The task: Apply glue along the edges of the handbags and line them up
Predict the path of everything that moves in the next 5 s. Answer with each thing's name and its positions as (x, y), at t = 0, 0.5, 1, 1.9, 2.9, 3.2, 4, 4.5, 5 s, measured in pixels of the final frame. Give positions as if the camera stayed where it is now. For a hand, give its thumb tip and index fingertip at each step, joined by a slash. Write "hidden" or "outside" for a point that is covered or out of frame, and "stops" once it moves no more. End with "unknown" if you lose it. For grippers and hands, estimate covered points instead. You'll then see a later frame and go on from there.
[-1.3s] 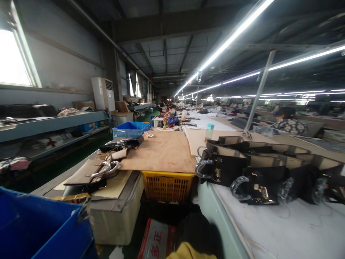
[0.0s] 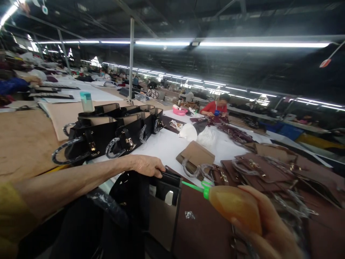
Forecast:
glue squeeze bottle with green nozzle: (232, 205) (225, 205) (227, 208) (224, 212) (227, 198) (225, 191) (223, 196) (216, 205) (220, 203)
black handbag with tan side panels: (143, 212) (143, 211) (141, 211) (142, 203) (143, 180) (143, 182) (141, 185) (139, 188) (138, 189)
left hand: (160, 178)/(157, 182) (158, 180)/(156, 183) (157, 181)/(154, 184) (157, 175)/(157, 179) (162, 157)/(161, 159) (162, 159)/(162, 161) (160, 162)/(161, 163) (160, 164)/(160, 165) (159, 166)/(160, 167)
right hand: (234, 213)/(239, 189) (226, 211)/(231, 189) (228, 216)/(232, 192) (226, 218)/(230, 196) (229, 204)/(236, 185) (225, 195)/(232, 179) (223, 201)/(230, 182) (216, 211)/(222, 190) (220, 210)/(226, 190)

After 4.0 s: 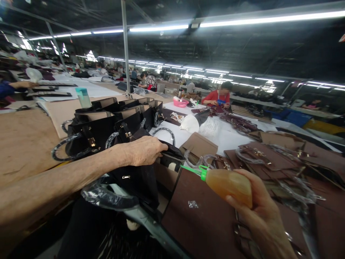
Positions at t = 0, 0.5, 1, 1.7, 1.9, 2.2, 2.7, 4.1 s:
glue squeeze bottle with green nozzle: (226, 186) (219, 195) (223, 193) (207, 202) (205, 205) (203, 209) (200, 216) (200, 225)
black handbag with tan side panels: (140, 178) (139, 181) (138, 182) (139, 191) (139, 196) (135, 207) (128, 222) (122, 232)
left hand: (159, 154)/(161, 156) (159, 157)/(160, 158) (159, 159)/(159, 160) (155, 164)/(157, 165) (153, 166)/(156, 168) (150, 172)/(153, 174) (137, 189)/(144, 192) (131, 196)/(141, 195)
right hand: (227, 192)/(234, 172) (219, 202)/(225, 180) (223, 200)/(230, 180) (207, 211)/(213, 190) (204, 213)/(209, 193) (203, 216)/(208, 198) (201, 221)/(206, 205) (201, 225)/(205, 212)

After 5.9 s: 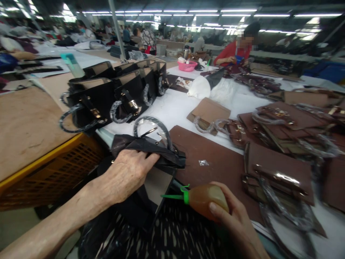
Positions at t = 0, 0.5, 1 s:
glue squeeze bottle with green nozzle: (205, 200) (212, 207) (219, 215)
black handbag with tan side panels: (139, 191) (145, 184) (151, 178)

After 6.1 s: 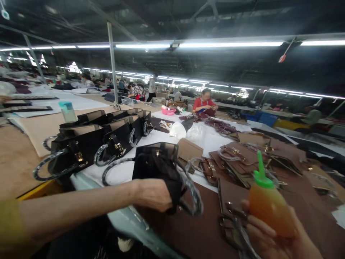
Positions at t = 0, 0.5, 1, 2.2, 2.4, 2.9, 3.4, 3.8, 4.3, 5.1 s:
glue squeeze bottle with green nozzle: (270, 206) (186, 144) (185, 149) (171, 157) (158, 157) (158, 151) (185, 156) (183, 156) (193, 155) (219, 185)
black handbag with tan side panels: hidden (154, 194) (142, 189) (152, 199) (148, 201) (147, 204) (152, 198) (156, 197) (156, 197) (130, 208)
right hand: (280, 204)/(252, 201) (196, 140)/(184, 143) (196, 145)/(181, 147) (181, 147)/(167, 150) (166, 145)/(154, 150) (166, 144)/(154, 146) (192, 147)/(182, 148) (190, 146)/(181, 147) (200, 148)/(187, 151) (222, 183)/(220, 173)

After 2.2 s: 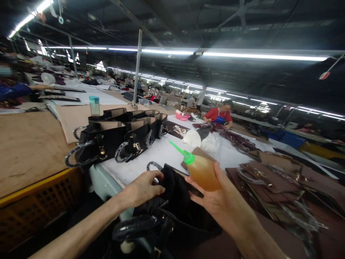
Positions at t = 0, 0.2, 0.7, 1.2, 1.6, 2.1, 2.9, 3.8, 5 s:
glue squeeze bottle with green nozzle: (202, 171) (187, 168) (186, 161) (216, 172) (214, 171) (224, 172) (255, 215) (235, 207) (230, 214)
black handbag with tan side panels: (175, 212) (171, 214) (166, 215) (174, 210) (174, 209) (177, 209) (151, 216) (148, 215) (149, 218)
left hand: (164, 190)/(165, 183) (164, 201)/(166, 186) (161, 197)/(168, 192) (162, 172)/(163, 174) (166, 177)/(162, 174) (169, 171)/(168, 177) (182, 176)/(179, 177) (179, 187)/(174, 186) (178, 188)/(174, 187)
right hand: (215, 163)/(197, 162) (197, 157)/(182, 159) (196, 155)/(181, 155) (226, 164)/(212, 162) (224, 163)/(211, 161) (235, 167)/(217, 166) (263, 214)/(255, 200) (238, 214)/(242, 194) (232, 220)/(234, 199)

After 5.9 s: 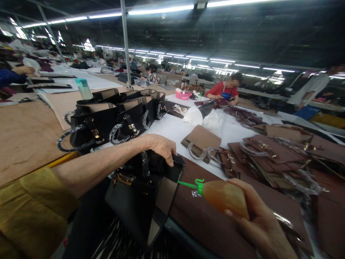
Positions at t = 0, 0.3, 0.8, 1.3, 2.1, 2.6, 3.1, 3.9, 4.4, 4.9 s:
glue squeeze bottle with green nozzle: (223, 199) (219, 208) (210, 221) (204, 229) (201, 196) (200, 181) (198, 182) (197, 178) (196, 187) (197, 191)
black handbag with tan side panels: (143, 198) (144, 195) (144, 194) (144, 193) (152, 156) (139, 175) (138, 181) (136, 184) (135, 188) (135, 192)
left hand: (172, 167)/(171, 166) (172, 167)/(170, 165) (171, 167)/(169, 165) (170, 166)/(169, 165) (174, 148)/(173, 145) (167, 158)/(167, 155) (162, 164)/(166, 159) (160, 168)/(164, 163) (159, 172)/(164, 164) (157, 176)/(165, 168)
right hand: (225, 205)/(228, 183) (220, 216)/(223, 194) (213, 230)/(215, 205) (206, 241)/(207, 213) unknown

